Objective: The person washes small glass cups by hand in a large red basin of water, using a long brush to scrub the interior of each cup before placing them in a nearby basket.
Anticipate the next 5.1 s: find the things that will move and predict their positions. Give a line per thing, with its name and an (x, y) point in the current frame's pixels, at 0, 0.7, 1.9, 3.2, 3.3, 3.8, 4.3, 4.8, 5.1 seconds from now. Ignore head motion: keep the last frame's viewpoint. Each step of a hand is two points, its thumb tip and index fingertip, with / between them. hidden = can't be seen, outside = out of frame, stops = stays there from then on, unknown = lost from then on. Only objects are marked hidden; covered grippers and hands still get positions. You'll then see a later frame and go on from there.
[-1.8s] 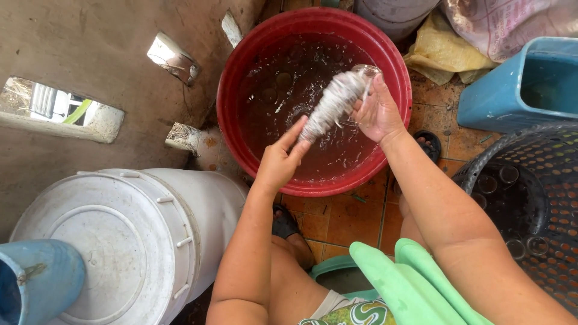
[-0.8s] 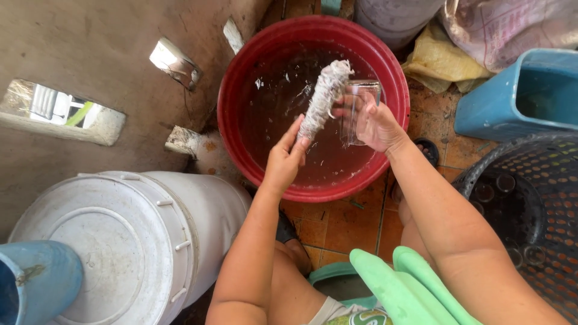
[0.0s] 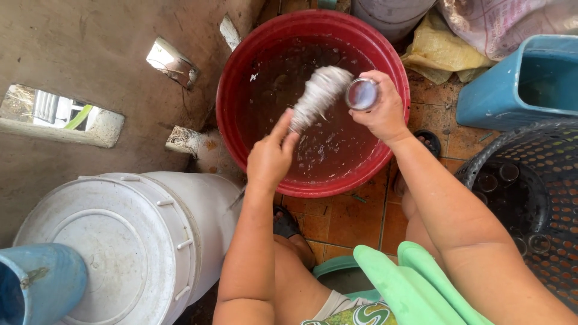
long white string brush: (312, 99) (284, 93) (322, 125) (374, 123) (371, 117) (352, 108) (356, 117) (363, 121) (362, 124)
plain clear glass cup: (362, 95) (372, 85) (392, 81) (394, 105) (391, 104) (376, 97) (372, 105) (381, 105) (377, 114)
left hand: (299, 135)/(294, 109) (273, 128)/(265, 108) (300, 153)/(299, 130) (351, 154)/(364, 158) (348, 152)/(349, 154) (326, 140)/(324, 117) (325, 144)/(323, 133) (339, 151)/(340, 137) (333, 145)/(329, 132)
right hand: (347, 113)/(362, 75) (361, 105)/(393, 67) (431, 62)/(406, 64) (436, 75)/(406, 69) (434, 70)/(401, 70) (404, 67)/(391, 66) (411, 66)/(379, 78) (409, 68)/(384, 77) (399, 71)/(378, 83)

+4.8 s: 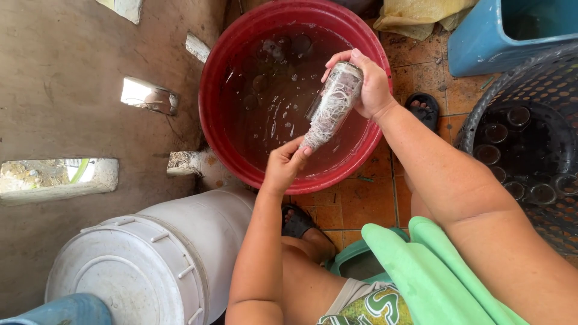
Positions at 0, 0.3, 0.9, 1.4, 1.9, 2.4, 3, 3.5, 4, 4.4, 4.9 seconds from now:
long white string brush: (328, 114) (326, 118) (324, 111) (329, 116) (327, 110) (318, 115) (320, 111) (307, 110) (247, 90) (245, 99) (235, 105)
plain clear glass cup: (336, 97) (337, 104) (334, 95) (336, 101) (336, 95) (331, 103) (331, 97) (333, 90) (349, 57) (336, 94) (311, 145)
left hand: (310, 150)/(311, 135) (303, 146)/(296, 134) (305, 146)/(301, 135) (309, 149)/(311, 157) (310, 146)/(311, 133) (299, 146)/(292, 133) (306, 143)/(300, 128) (303, 143)/(283, 139) (248, 131)/(251, 133) (244, 139)/(239, 132) (238, 134)/(232, 129)
right hand: (352, 51)/(331, 68) (347, 55)/(330, 73) (354, 51)/(333, 64) (349, 51)/(326, 68) (355, 47)/(329, 62) (336, 63)/(319, 64) (341, 59)/(326, 60) (329, 64)/(328, 69) (374, 36)/(363, 54) (337, 88)/(352, 79) (313, 140)/(328, 141)

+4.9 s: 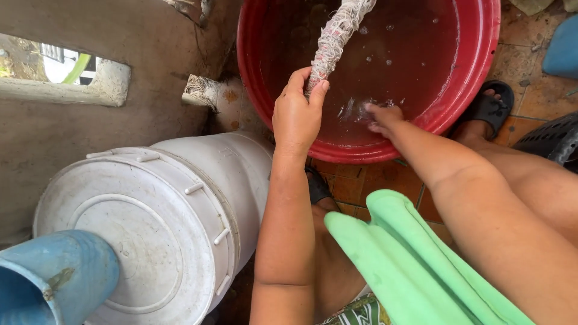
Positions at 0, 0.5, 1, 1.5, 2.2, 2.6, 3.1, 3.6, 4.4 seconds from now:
long white string brush: (334, 38) (317, 51) (347, 64) (392, 73) (399, 92) (386, 64) (362, 63) (382, 90) (409, 98)
plain clear glass cup: (361, 111) (384, 77) (429, 98) (441, 73) (430, 69) (430, 66) (457, 70) (462, 57) (428, 83)
left hand: (326, 82)/(314, 72) (310, 95)/(299, 80) (327, 114)/(322, 99) (352, 121)/(351, 112) (361, 129)/(351, 111) (353, 112)/(342, 97) (335, 108)/(329, 104) (340, 126)/(341, 120) (366, 134)/(363, 114)
right hand: (367, 106)/(381, 111) (380, 99)/(399, 57) (416, 113)/(457, 74) (422, 77)/(505, 26) (401, 78)/(490, 18) (406, 82)/(482, 18) (423, 86)/(513, 26) (523, 30)/(491, 35) (470, 47)/(441, 67)

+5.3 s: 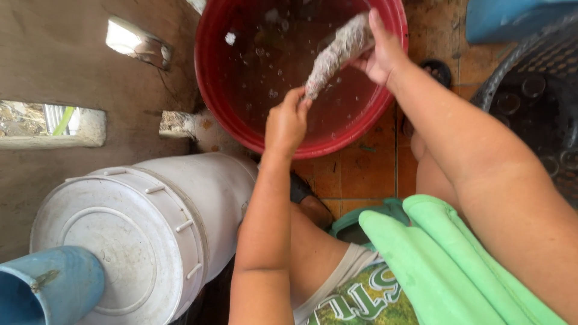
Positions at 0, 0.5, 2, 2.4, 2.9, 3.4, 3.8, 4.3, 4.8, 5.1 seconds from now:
long white string brush: (331, 59) (313, 71) (299, 48) (321, 40) (318, 48) (306, 24) (273, 98) (270, 93) (249, 63) (254, 67)
plain clear glass cup: (350, 42) (344, 47) hidden outside outside outside stops
left hand: (307, 102)/(304, 91) (276, 114)/(278, 94) (282, 90)/(276, 77) (308, 83)/(301, 71) (312, 88)/(304, 79) (312, 92)/(296, 65) (261, 130)/(261, 113) (263, 123)/(261, 115) (236, 87)/(239, 80) (237, 76)/(238, 79)
right hand: (372, 13)/(356, 27) (351, 31)/(360, 19) unknown

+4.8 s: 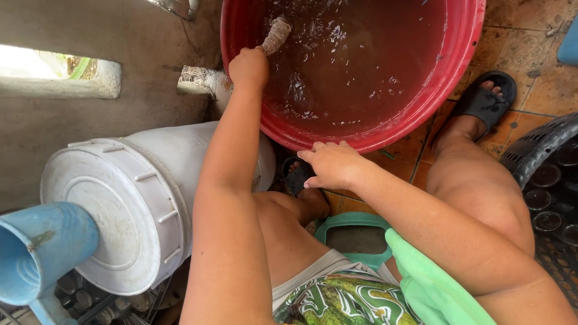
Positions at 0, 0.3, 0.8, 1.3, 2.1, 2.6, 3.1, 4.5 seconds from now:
long white string brush: (274, 39) (279, 43) (282, 51) (303, 58) (354, 96) (331, 84) (288, 67) (353, 67)
glass cup with red label: hidden hidden hidden hidden (393, 92) (380, 74) (398, 39) (384, 56)
left hand: (253, 66)/(259, 56) (258, 50)/(260, 52) (250, 62)/(258, 59) (284, 57)/(281, 58) (322, 101)/(322, 99) (286, 102)/(291, 97) (269, 102)/(262, 96) (330, 116)/(333, 82)
right hand: (305, 185)/(299, 152) (303, 187)/(297, 157) (312, 184)/(306, 154) (315, 184)/(311, 156) (320, 185)/(319, 158) (402, 49)/(395, 58) (426, 25)/(414, 35) (404, 40)/(371, 49)

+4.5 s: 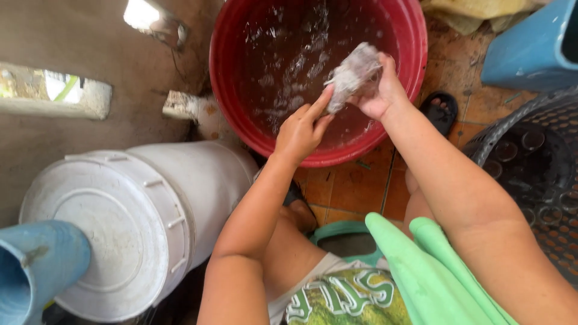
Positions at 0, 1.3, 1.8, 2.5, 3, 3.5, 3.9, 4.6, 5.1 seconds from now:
long white string brush: (349, 79) (326, 80) (316, 71) (342, 79) (291, 125) (335, 78) (341, 74) (304, 68) (311, 87)
glass cup with red label: (368, 74) (392, 54) (389, 41) (365, 63) (356, 64) (366, 71) (365, 70) (342, 73) (366, 58)
left hand: (330, 121)/(333, 92) (310, 117)/(311, 90) (300, 107)/(296, 78) (319, 117)/(323, 92) (289, 130)/(289, 123) (319, 107)/(319, 81) (322, 109)/(319, 78) (301, 96)/(292, 75) (304, 106)/(299, 93)
right hand: (383, 61)/(356, 69) (392, 41)/(383, 49) (417, 28)/(379, 39) (375, 43)/(371, 42) (362, 53)/(352, 64) (379, 47)/(358, 66) (372, 46)/(365, 59) (360, 53)/(338, 72) (382, 43)/(358, 59)

